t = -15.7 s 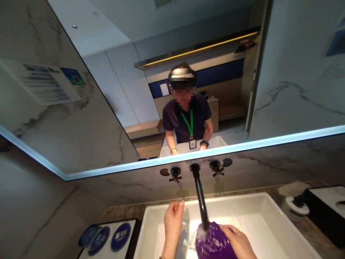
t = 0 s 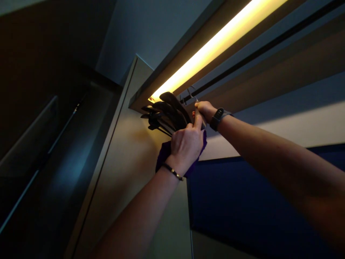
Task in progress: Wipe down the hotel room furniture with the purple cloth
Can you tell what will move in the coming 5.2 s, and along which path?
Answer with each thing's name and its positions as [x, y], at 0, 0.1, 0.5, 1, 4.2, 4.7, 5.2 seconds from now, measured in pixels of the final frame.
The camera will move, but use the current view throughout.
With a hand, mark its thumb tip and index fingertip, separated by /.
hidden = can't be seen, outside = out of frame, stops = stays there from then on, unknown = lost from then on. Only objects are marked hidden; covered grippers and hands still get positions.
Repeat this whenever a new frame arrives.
purple cloth: [181, 155] [182, 152] [148, 148] [143, 124] outside outside [143, 226]
dark wooden hanger: [198, 115] [199, 113] [205, 120] [206, 117] [203, 103] stops
dark wooden hanger: [176, 107] [176, 107] [176, 107] [185, 122] outside [265, 236] [241, 103]
left hand: [200, 128]/[198, 115] [200, 124]/[198, 111] [187, 117]/[181, 95] [179, 105]/[172, 107] outside unknown
right hand: [196, 104]/[194, 106] [196, 103]/[194, 105] [200, 112]/[198, 114] [205, 107]/[201, 111] unknown

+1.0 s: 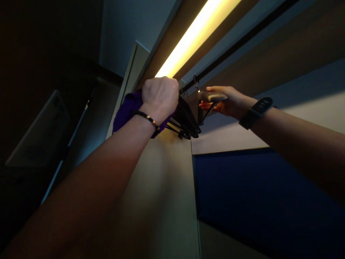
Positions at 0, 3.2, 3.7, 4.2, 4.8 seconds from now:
purple cloth: [135, 114] outside outside [137, 221] [140, 134]
dark wooden hanger: [208, 101] [202, 82] stops
dark wooden hanger: [183, 109] outside [284, 256] [256, 76] [220, 89]
dark wooden hanger: hidden [178, 107] [178, 107] [178, 107] [181, 114]
left hand: [174, 88]/[168, 92] outside unknown

